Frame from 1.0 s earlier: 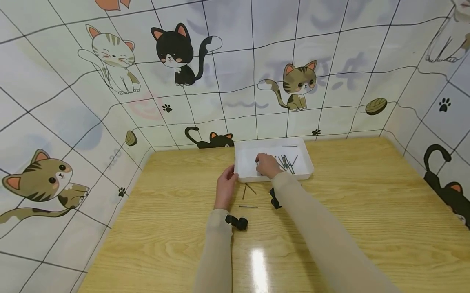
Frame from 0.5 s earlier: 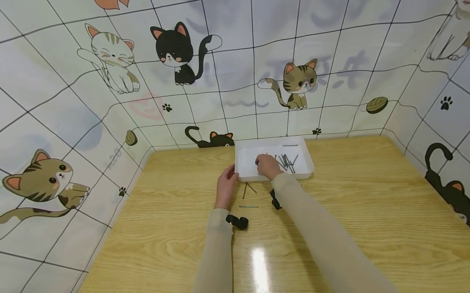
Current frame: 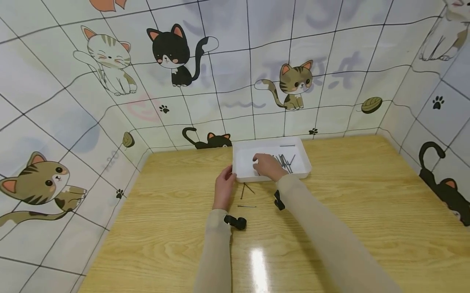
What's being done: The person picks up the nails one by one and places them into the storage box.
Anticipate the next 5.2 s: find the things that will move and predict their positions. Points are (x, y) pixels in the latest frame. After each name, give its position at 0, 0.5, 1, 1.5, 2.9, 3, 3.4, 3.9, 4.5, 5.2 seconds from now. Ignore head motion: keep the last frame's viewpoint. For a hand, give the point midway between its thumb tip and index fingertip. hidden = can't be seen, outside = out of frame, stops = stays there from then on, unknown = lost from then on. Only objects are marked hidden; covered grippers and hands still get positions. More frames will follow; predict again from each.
right hand: (256, 163) (263, 162) (267, 168) (266, 174) (250, 202) (249, 204) (250, 206) (248, 207) (250, 208) (253, 213)

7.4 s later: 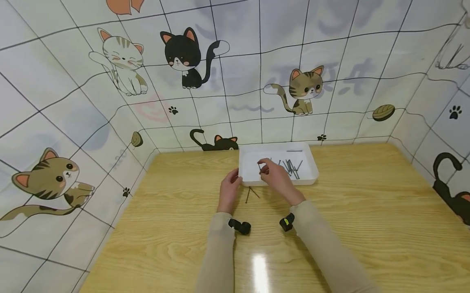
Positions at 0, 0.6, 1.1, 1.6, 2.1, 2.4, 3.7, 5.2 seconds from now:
right hand: (262, 169) (262, 158) (260, 160) (261, 163) (261, 162) (262, 160) (266, 177) (257, 195)

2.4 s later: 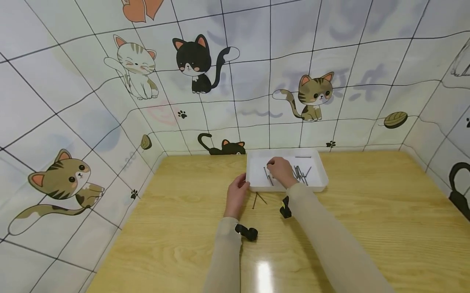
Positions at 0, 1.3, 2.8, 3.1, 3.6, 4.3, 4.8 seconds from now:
right hand: (270, 165) (274, 182) (265, 200) (261, 205) (260, 208) stops

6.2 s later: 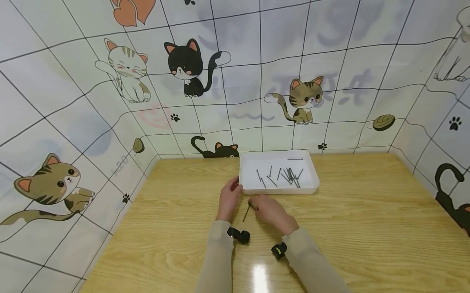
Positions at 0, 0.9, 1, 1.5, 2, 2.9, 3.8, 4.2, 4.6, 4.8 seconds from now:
steel nail: (253, 208) (257, 210) (257, 209) (257, 210) (259, 206) (260, 177) (254, 179) stops
right hand: (255, 207) (262, 213) (262, 213) (262, 214) (263, 209) (261, 175) (256, 175) (258, 178) stops

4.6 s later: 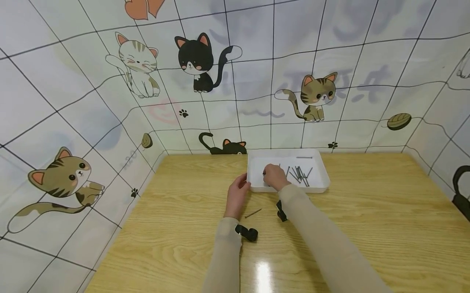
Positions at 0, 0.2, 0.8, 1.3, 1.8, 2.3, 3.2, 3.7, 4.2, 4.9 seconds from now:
right hand: (268, 176) (269, 176) (267, 171) (267, 171) (274, 179) (271, 189) (268, 203) (263, 210) (262, 213) (262, 218)

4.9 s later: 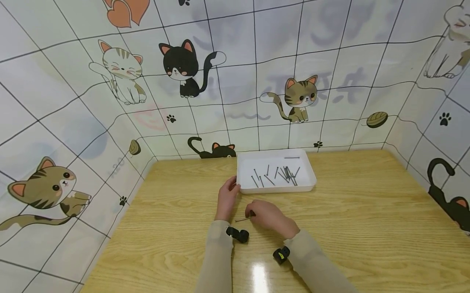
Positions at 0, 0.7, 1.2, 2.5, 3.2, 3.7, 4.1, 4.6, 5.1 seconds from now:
steel nail: (244, 219) (250, 221) (257, 209) (270, 180) (255, 165) (252, 165) (250, 166) stops
right hand: (252, 218) (261, 220) (267, 214) (271, 178) (255, 163) (253, 162) (251, 163) (252, 167) (252, 168)

